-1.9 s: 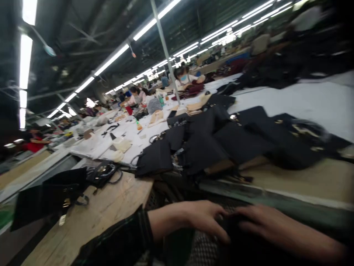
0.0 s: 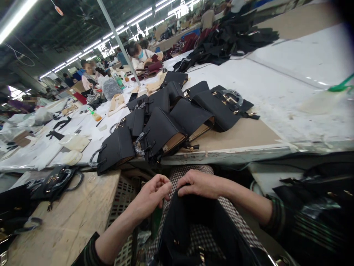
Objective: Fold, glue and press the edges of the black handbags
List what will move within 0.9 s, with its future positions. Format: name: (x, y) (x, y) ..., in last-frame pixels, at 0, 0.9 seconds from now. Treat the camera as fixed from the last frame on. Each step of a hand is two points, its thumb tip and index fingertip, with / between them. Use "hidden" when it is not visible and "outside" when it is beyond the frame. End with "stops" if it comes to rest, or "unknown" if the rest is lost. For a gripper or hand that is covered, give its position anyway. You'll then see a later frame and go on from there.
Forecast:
black handbag with gold hardware: (198, 233) (196, 243)
left hand: (172, 184)/(171, 184) (163, 243)/(161, 224)

